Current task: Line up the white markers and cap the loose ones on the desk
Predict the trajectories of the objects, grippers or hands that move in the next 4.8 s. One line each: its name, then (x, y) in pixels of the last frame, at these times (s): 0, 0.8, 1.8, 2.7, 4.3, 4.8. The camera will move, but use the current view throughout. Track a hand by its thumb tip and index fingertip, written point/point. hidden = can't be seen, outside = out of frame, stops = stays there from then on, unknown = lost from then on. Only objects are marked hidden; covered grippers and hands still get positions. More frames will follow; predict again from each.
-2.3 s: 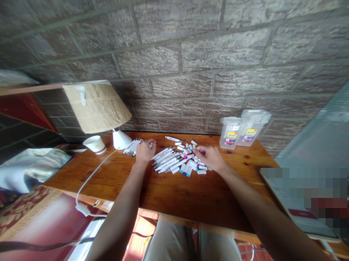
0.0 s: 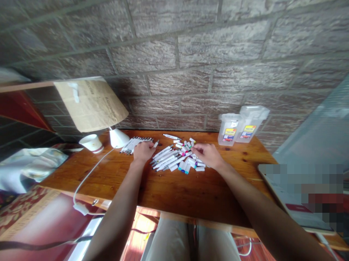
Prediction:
white marker: (161, 152) (162, 151) (158, 150) (156, 144) stops
left hand: (155, 146)/(154, 147) (166, 148)/(166, 149) (159, 145)/(158, 146) (157, 145)/(156, 146) (158, 145)/(157, 147) (156, 148)/(156, 147)

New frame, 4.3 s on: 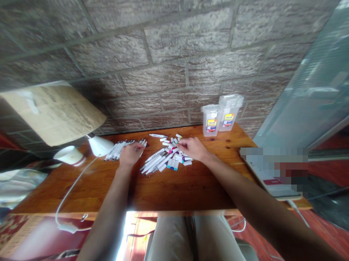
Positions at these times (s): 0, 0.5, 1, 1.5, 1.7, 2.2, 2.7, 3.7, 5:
white marker: (158, 136) (158, 136) (158, 136) (158, 136) (158, 136) (158, 136) (160, 135) (150, 143) (148, 146)
white marker: (154, 155) (154, 155) (154, 155) (150, 147) (146, 148) (146, 146) (144, 150) hidden hidden
left hand: (144, 147)/(143, 149) (143, 150)/(143, 149) (154, 148)/(152, 149) (149, 149)/(148, 150) (145, 147)/(145, 148) (148, 142)/(149, 140) (157, 136)/(162, 137) (152, 144)/(154, 145) (127, 147)/(128, 145)

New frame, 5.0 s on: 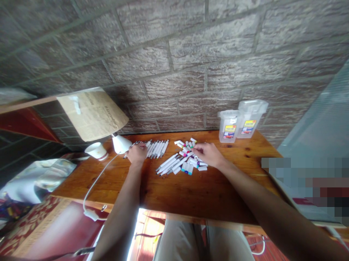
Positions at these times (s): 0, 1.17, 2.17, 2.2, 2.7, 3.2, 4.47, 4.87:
left hand: (144, 147)/(145, 145) (164, 146)/(164, 143) (150, 149)/(150, 149) (151, 149)/(150, 149) (150, 147)/(146, 145) (157, 145)/(157, 144) (155, 147)/(154, 148) (164, 146)/(163, 144)

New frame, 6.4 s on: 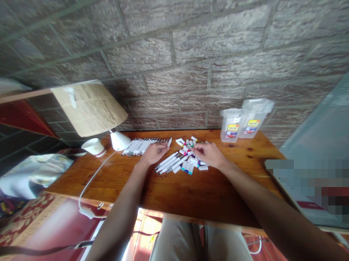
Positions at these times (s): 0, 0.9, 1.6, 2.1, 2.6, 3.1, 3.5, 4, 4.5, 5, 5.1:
white marker: (166, 160) (166, 161) (166, 157) (168, 151) (167, 153) (168, 151) (169, 153) (168, 151) stops

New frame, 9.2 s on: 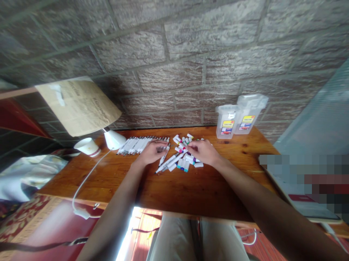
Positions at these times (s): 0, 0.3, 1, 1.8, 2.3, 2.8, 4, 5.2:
white marker: (164, 155) (165, 152) (167, 148) (167, 149) (167, 149) (167, 149) (167, 149) hidden
left hand: (168, 150)/(169, 147) (168, 147)/(167, 146) (169, 147)/(169, 146) (167, 146)/(168, 146) (160, 136)/(163, 141) (126, 129)/(143, 127) (131, 126)/(138, 134) (170, 149)/(172, 149)
right hand: (187, 147)/(189, 152) (187, 147)/(188, 152) (186, 147)/(188, 152) (188, 147)/(188, 152) (187, 147)/(188, 152) (186, 147)/(188, 153) (187, 147)/(188, 153) (178, 138)/(180, 139)

